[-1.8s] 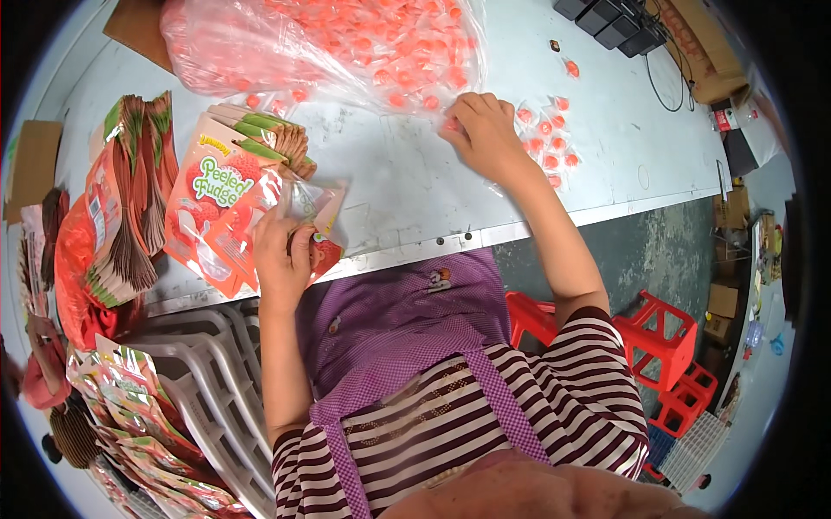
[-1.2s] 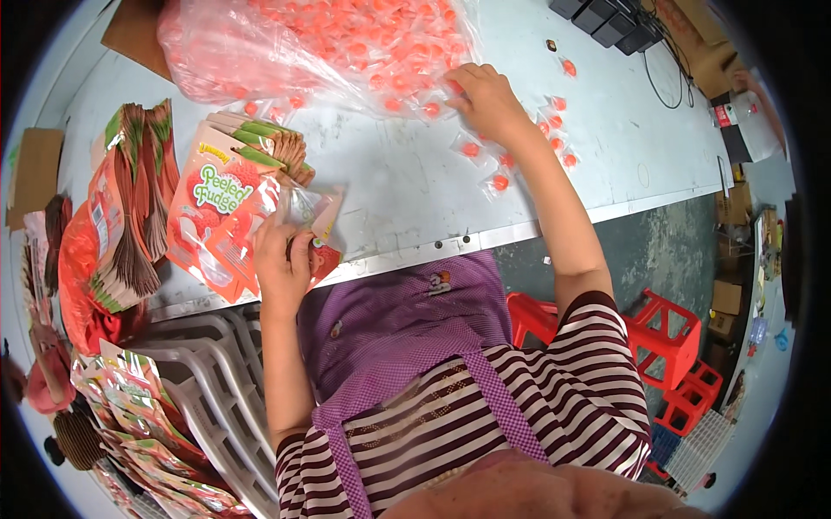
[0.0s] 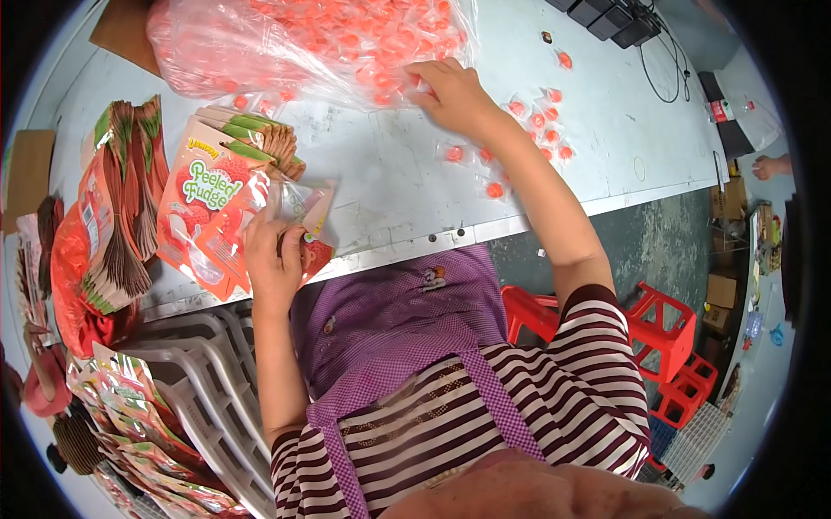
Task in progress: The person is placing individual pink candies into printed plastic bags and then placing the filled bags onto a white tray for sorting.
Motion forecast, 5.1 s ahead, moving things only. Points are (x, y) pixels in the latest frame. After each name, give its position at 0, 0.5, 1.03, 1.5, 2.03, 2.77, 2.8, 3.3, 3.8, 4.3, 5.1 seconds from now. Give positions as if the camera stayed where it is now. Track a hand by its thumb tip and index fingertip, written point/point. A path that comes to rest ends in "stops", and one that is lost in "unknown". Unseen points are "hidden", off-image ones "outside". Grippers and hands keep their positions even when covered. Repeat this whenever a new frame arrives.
pink printed candy pouch: (262, 235) (261, 234) (293, 228) (379, 189) (393, 187) (388, 191) (390, 190) (401, 200) (426, 238) (418, 216) (443, 171)
handful of wrapped pink candies: (478, 166) (475, 166) (490, 179) (558, 151) (502, 166) (498, 169) (498, 169) (497, 178) (495, 188) (493, 201) hidden
left hand: (295, 229)/(286, 228) (294, 230)/(285, 229) (306, 227)/(302, 218) (427, 198)/(424, 189) (443, 198)/(446, 187) (419, 202)/(416, 194) (418, 203)/(415, 196) (414, 209)/(411, 204) (420, 222)/(413, 217) (397, 218)/(387, 214) (453, 194)/(461, 182)
right hand: (415, 99)/(412, 75) (450, 166)/(445, 131) (454, 178)/(459, 169) (515, 119)/(519, 127) (463, 141)/(470, 137) (464, 189)/(443, 182) (457, 193)/(439, 185) (440, 265)/(432, 222) (451, 262)/(440, 245) (512, 118)/(532, 85) (517, 115)/(520, 117)

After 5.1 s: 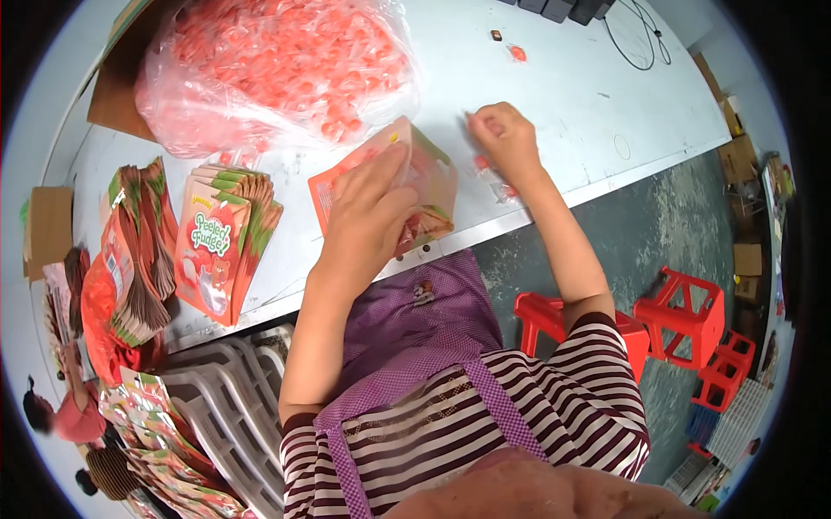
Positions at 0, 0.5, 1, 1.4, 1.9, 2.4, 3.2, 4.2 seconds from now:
pink printed candy pouch: (387, 192) (379, 190) (372, 194) (372, 211) (339, 229) (367, 229) (337, 271) (390, 293)
handful of wrapped pink candies: (493, 130) (450, 129) (423, 164) hidden hidden hidden hidden hidden
left hand: (402, 211)/(404, 199) (415, 192)/(416, 181) (404, 195)/(404, 184) (394, 216)/(393, 211) (317, 246)/(304, 249) (347, 247)/(345, 250) (329, 261)/(319, 264) (382, 337)/(358, 263)
right hand: (466, 119)/(472, 121) (452, 107)/(448, 111) (425, 153)/(422, 152) (427, 220)/(401, 199) (496, 162)/(500, 121) (472, 168)/(477, 162) (370, 343)/(358, 280) (410, 305)/(387, 291)

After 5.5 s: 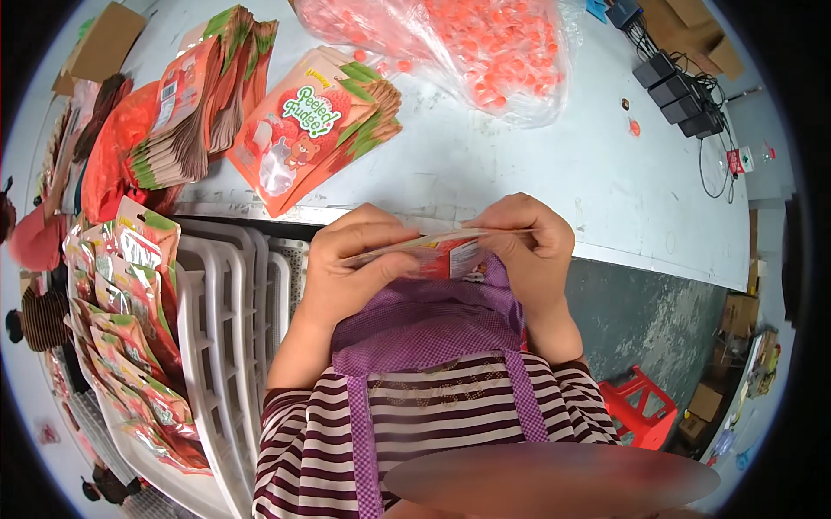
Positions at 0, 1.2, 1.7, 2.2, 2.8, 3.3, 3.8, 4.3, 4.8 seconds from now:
pink printed candy pouch: (439, 254) (343, 296) (100, 428) (139, 415) (112, 399) (124, 389) (138, 411) (127, 410) (127, 410)
pink printed candy pouch: (299, 130) (299, 130) (299, 130) (299, 130) (299, 130) (299, 130) (299, 130) (310, 122) (310, 165)
left hand: (406, 257)/(407, 237) (315, 356)/(316, 322) (120, 449)/(110, 447) (128, 441)/(132, 427) (95, 386)/(90, 360) (119, 408)/(111, 396) (117, 427)/(118, 417) (169, 430)/(139, 393) (345, 197)/(326, 172)
right hand: (478, 235)/(487, 222) (397, 280)/(399, 260) (410, 231)/(392, 216) (380, 252)/(373, 240) (328, 494)/(298, 460) outside (318, 508)/(315, 509) (354, 110)/(364, 64) (378, 139)/(371, 130)

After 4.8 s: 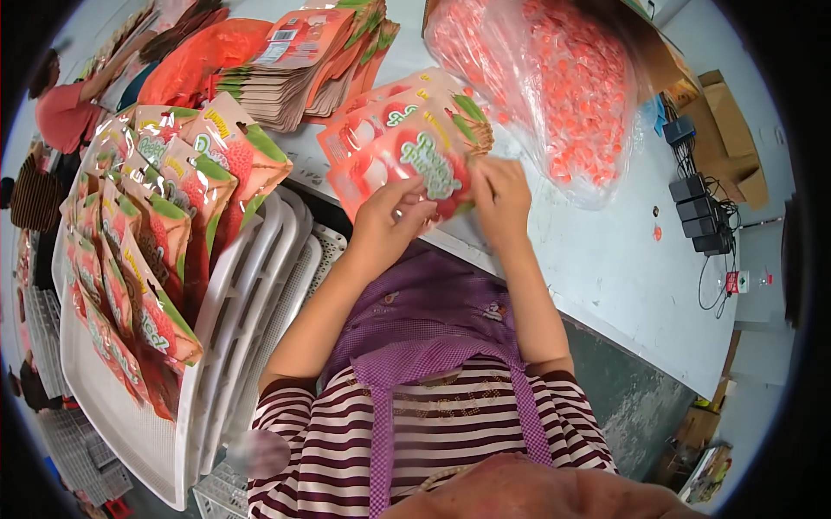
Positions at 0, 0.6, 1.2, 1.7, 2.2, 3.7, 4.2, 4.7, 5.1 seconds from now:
pink printed candy pouch: (405, 169) (399, 226) (409, 220) (404, 194) (398, 194) (402, 199) stops
handful of wrapped pink candies: hidden hidden hidden hidden (558, 224) (561, 254) (543, 243) (524, 223) (524, 223)
left hand: (430, 209)/(420, 181) (448, 232)/(441, 218) (433, 274)/(447, 250) (448, 212)/(442, 207) stops
right hand: (474, 172)/(471, 162) (465, 228)/(469, 230) (457, 248)/(456, 239) (572, 153)/(588, 144) (558, 220)/(564, 210) (530, 286)/(564, 261) (496, 257)/(523, 230) (549, 253)/(570, 239) (542, 246)/(567, 228)

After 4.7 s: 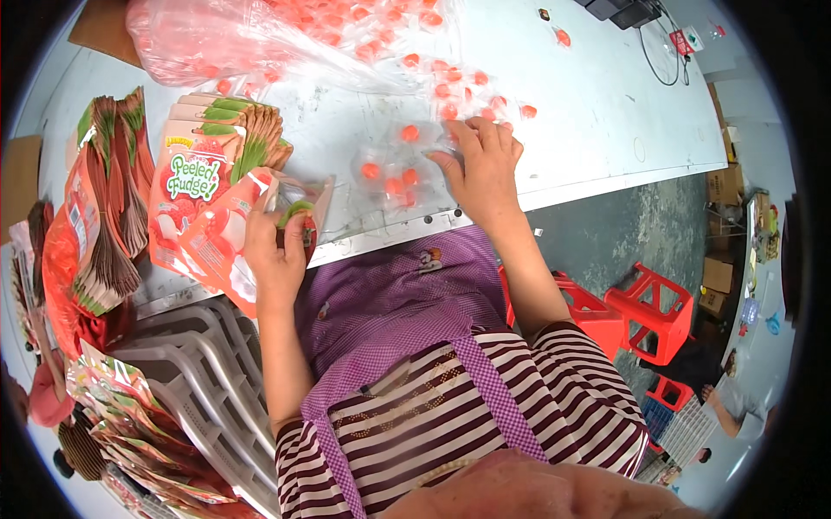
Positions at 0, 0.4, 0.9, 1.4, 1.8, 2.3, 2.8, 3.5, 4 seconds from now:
handful of wrapped pink candies: (473, 101) (473, 101) (480, 105) (482, 143) (439, 152) (439, 152) (439, 152) (438, 148) (414, 180)
right hand: (439, 156)/(451, 124) (423, 158)/(435, 119) (462, 131)/(476, 104) (491, 129)/(494, 106) (456, 109)/(471, 81) (455, 106)/(469, 80) (425, 97)/(417, 69) (446, 153)/(440, 107) (444, 134)/(440, 116)

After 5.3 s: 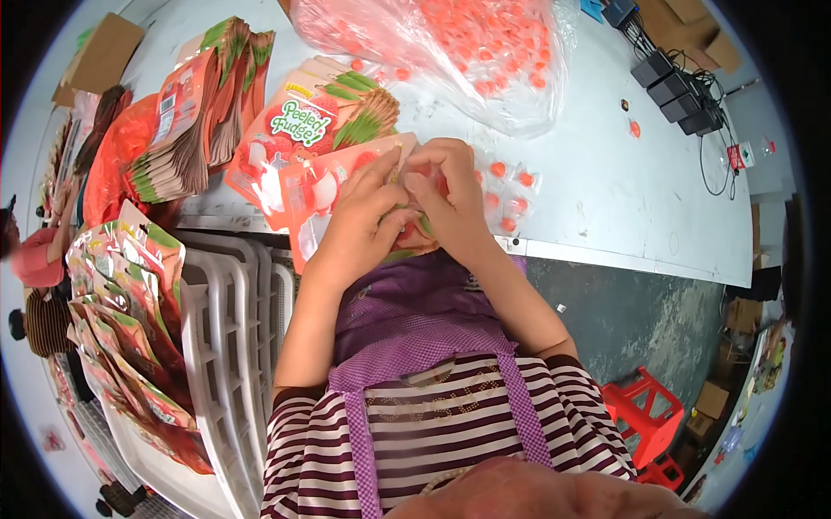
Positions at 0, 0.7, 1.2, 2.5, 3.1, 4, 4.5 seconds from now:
pink printed candy pouch: (357, 201) (360, 209) (362, 236) (385, 219) (373, 196) (365, 194) (320, 244)
handful of wrapped pink candies: (423, 179) (409, 185) hidden (376, 219) hidden hidden hidden
handful of wrapped pink candies: (504, 195) (504, 195) (504, 195) (463, 177) (472, 171) (428, 158) hidden
left hand: (410, 216)/(404, 202) (396, 205)/(387, 199) (383, 238)/(378, 235) (381, 251)/(359, 238) (427, 212)/(425, 203) (430, 187)/(425, 172) (372, 210)/(375, 204)
right hand: (410, 175)/(415, 165) (408, 236)/(406, 169) (408, 297)/(409, 261) (471, 203)/(477, 180) (505, 140)/(469, 137) (459, 145)/(446, 143) (405, 196)/(391, 166)

